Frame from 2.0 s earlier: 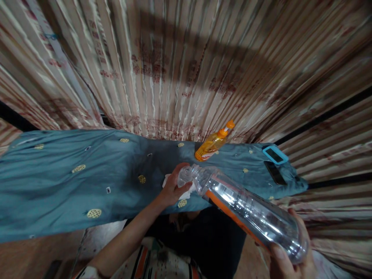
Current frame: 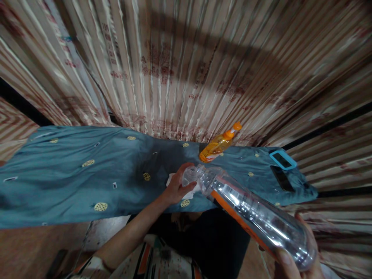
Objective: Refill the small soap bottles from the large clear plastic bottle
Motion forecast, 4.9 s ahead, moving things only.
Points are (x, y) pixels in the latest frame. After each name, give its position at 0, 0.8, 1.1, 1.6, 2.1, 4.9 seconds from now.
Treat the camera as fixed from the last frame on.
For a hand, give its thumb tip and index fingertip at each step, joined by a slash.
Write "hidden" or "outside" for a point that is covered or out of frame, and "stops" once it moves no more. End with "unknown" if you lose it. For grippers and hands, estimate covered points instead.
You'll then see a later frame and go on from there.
large clear plastic bottle with orange label: (259, 216) (258, 217) (259, 217) (258, 218) (255, 218) (251, 211)
right hand: (275, 243)/(297, 221) (278, 244)/(299, 220) (276, 243)/(300, 221) (276, 243)/(301, 221) (273, 244)/(298, 224) (268, 235)/(290, 216)

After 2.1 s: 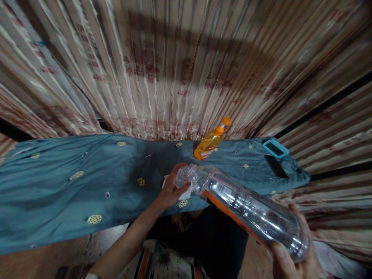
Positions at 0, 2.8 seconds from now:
large clear plastic bottle with orange label: (251, 212) (246, 205)
right hand: (268, 236)/(292, 212) (264, 227)/(283, 205)

